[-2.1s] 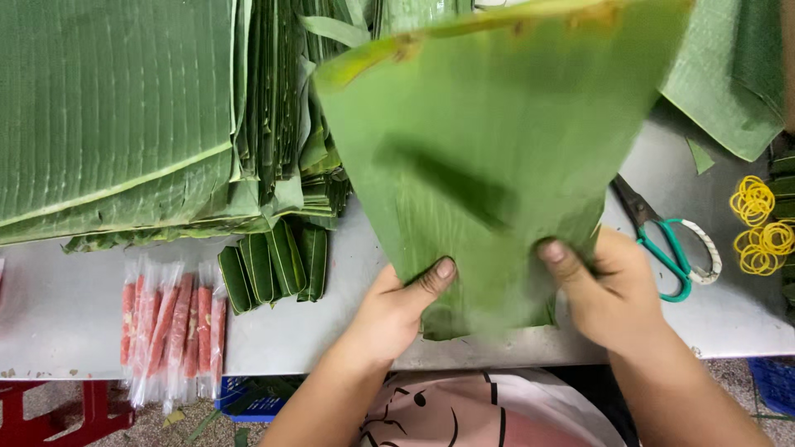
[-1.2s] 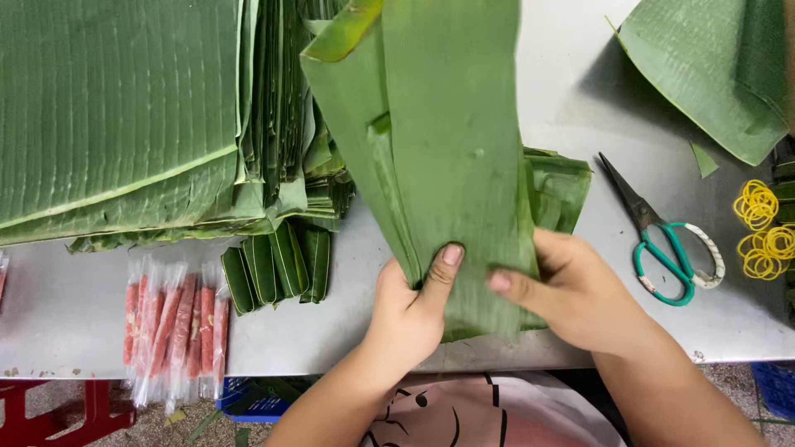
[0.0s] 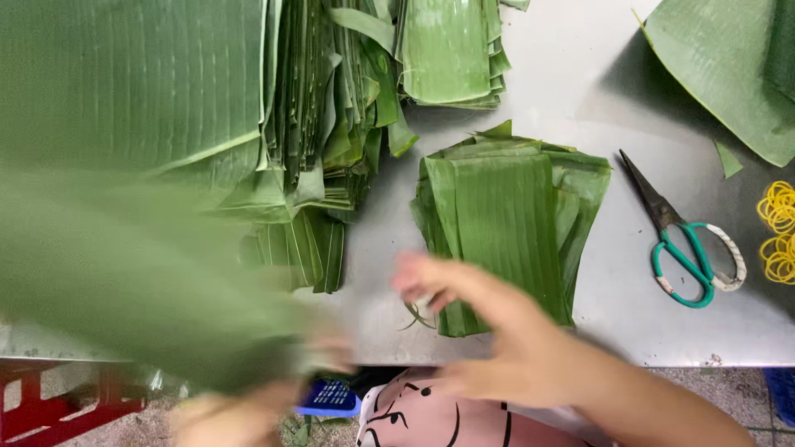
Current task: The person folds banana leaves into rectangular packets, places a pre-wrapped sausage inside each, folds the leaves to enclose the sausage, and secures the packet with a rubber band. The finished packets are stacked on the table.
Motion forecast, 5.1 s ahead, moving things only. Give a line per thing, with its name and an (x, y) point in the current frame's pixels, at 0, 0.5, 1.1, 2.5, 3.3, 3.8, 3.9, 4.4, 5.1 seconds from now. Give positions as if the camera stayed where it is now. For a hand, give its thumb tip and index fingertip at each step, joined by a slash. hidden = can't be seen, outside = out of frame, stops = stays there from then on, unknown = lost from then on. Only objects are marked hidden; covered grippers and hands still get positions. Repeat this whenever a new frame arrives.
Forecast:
banana leaf with yellow-brown edge: (149, 279) (455, 337) (500, 302) (497, 243) (495, 250) (495, 241) (495, 241) (496, 237) (495, 265)
plastic-wrapped pink sausage: hidden hidden hidden (168, 314) (492, 282) (495, 275) (496, 274) hidden hidden
left hand: (271, 299)/(285, 268) (454, 302)/(479, 295) (387, 354)/(369, 313) (187, 311)/(164, 303) (452, 269)/(451, 274) (475, 321)/(476, 281) (485, 307)/(482, 276) (480, 268)/(474, 251) (483, 336)/(496, 313)
right hand: (449, 388)/(416, 272) outside/(446, 391) (539, 289)/(529, 272) (483, 312)/(479, 277) (546, 281)/(535, 301) (510, 310)/(514, 281) (514, 314)/(514, 278) (515, 274)/(510, 246) (529, 309)/(517, 271)

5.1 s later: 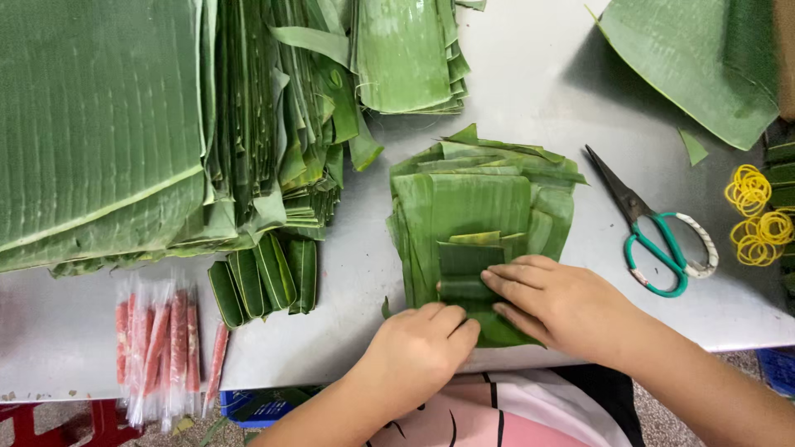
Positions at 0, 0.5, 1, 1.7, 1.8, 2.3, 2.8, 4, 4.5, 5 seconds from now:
banana leaf with yellow-brown edge: (470, 271) (484, 261) (481, 246) (478, 210) (474, 215) (444, 255) (479, 291) (502, 327) (523, 338) (492, 273)
rectangular banana leaf sheet: (478, 217) (478, 217) (478, 217) (478, 217) (491, 301) (491, 339) stops
left hand: (462, 345)/(473, 321) (473, 292)/(471, 273) (474, 266)/(467, 251) (467, 232)/(471, 186) (475, 237)/(463, 186) (471, 271)/(461, 222) (471, 360)/(459, 224) (485, 367)/(512, 289) (528, 386)/(521, 284) (491, 320)/(498, 227)
right hand: (507, 313)/(493, 275) (501, 305)/(494, 272) (497, 285)/(490, 252) (484, 233)/(481, 195) (499, 240)/(490, 192) (483, 296)/(484, 232) (503, 344)/(488, 270) (521, 301)/(499, 291) (581, 277)/(552, 259) (776, 215)/(785, 222)

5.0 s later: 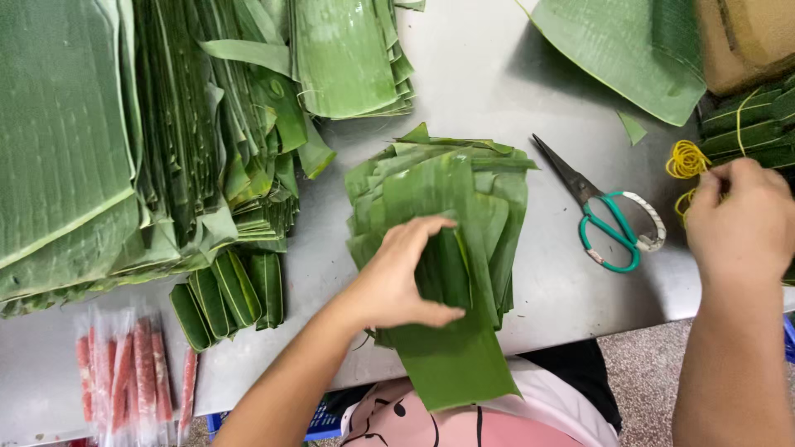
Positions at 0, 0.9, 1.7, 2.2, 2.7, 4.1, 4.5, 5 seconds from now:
banana leaf with yellow-brown edge: (450, 269) (404, 279) (419, 318) (431, 327) (229, 318) hidden (168, 315) (168, 315)
yellow rubber band: hidden (407, 282) (448, 281) (463, 331) hidden hidden hidden hidden
broad curved banana leaf: (624, 45) (624, 45) (624, 45) (624, 45) (624, 45) (380, 291) (418, 239) (55, 367)
rectangular banana leaf sheet: (445, 323) (445, 323) (445, 323) (445, 323) (443, 283) (409, 223) stops
left hand: (453, 315)/(450, 224) (431, 333)/(386, 222) (452, 346)/(368, 288) (445, 384)/(413, 268) (269, 358)/(182, 289) (324, 221)/(363, 212) (345, 244)/(363, 226) (44, 332)/(56, 286)
right hand: (710, 185)/(719, 191) (454, 348)/(456, 347) (463, 288)/(447, 236) (460, 325)/(427, 292) (470, 255)/(492, 206) (498, 277)/(494, 222) (542, 228)/(537, 205) (684, 143)/(655, 135)

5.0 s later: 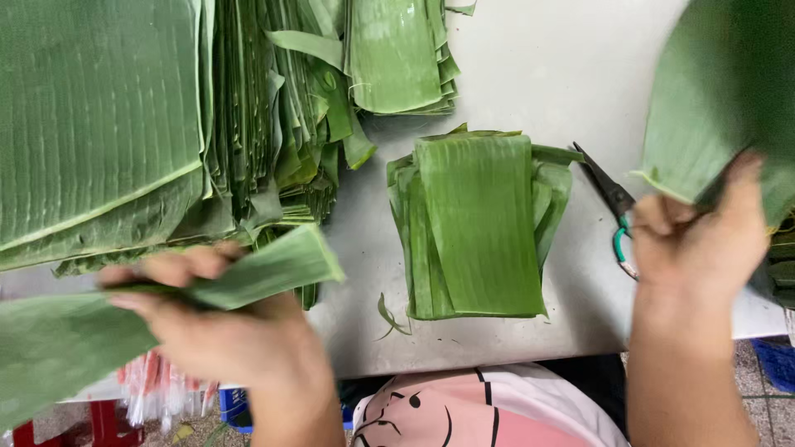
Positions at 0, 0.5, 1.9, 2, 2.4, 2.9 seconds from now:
broad curved banana leaf: (155, 310) (458, 220) (464, 369) (462, 350) (477, 254) (465, 239)
torn banana leaf section: (727, 99) hidden (709, 100) stops
left hand: (123, 287)/(135, 246) (443, 237)/(457, 220) (491, 339)/(457, 230) (483, 355)/(456, 245) (285, 335)/(277, 330) (250, 368)/(234, 356)
right hand: (740, 157)/(709, 147) (548, 242)/(531, 223) (474, 340)/(485, 301) (469, 324)/(495, 309) (520, 260)/(519, 240) (484, 299)/(456, 263)

